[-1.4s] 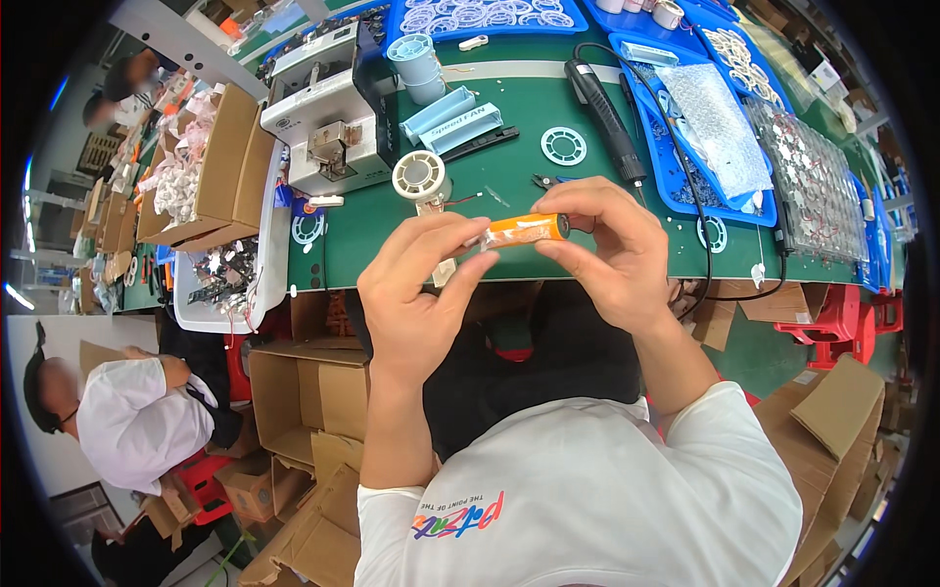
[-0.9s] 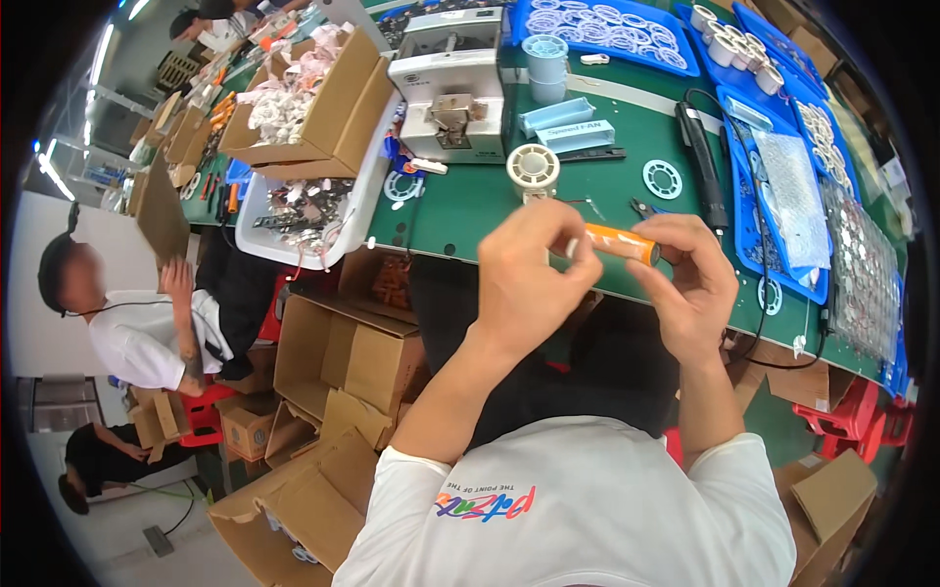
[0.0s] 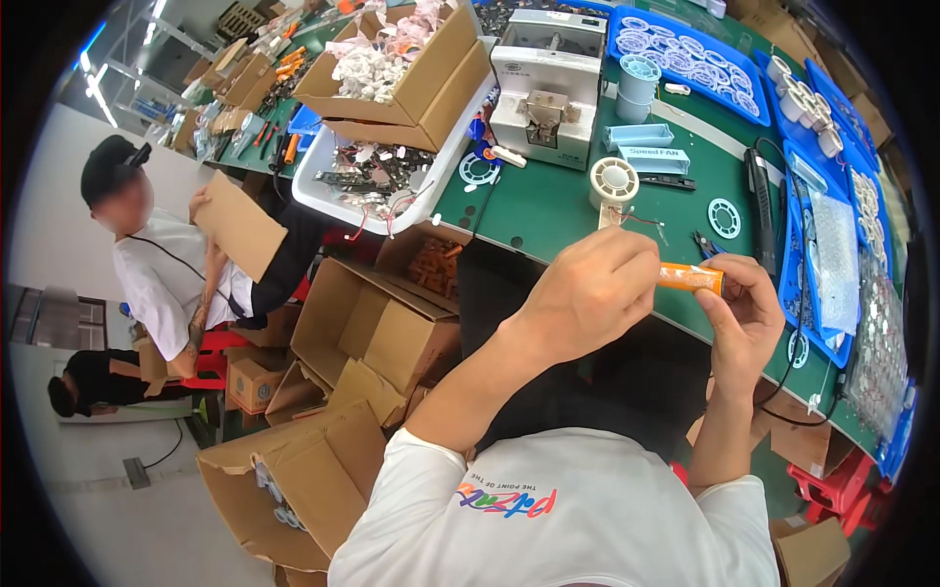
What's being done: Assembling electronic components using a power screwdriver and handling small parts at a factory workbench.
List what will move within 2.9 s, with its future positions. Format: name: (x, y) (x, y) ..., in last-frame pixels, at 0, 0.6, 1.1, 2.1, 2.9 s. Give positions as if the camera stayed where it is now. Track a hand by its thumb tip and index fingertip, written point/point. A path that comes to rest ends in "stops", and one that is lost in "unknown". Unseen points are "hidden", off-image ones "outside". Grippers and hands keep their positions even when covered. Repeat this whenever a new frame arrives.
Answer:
orange cylindrical battery: (687, 277) (734, 263) (677, 298) (558, 359) hidden
left hand: (642, 280)/(649, 280) (371, 68)/(368, 60) (343, 63)/(340, 58) (557, 376)/(559, 352) (601, 281)/(580, 236)
right hand: (698, 299)/(714, 268) (743, 284)/(761, 262) unknown

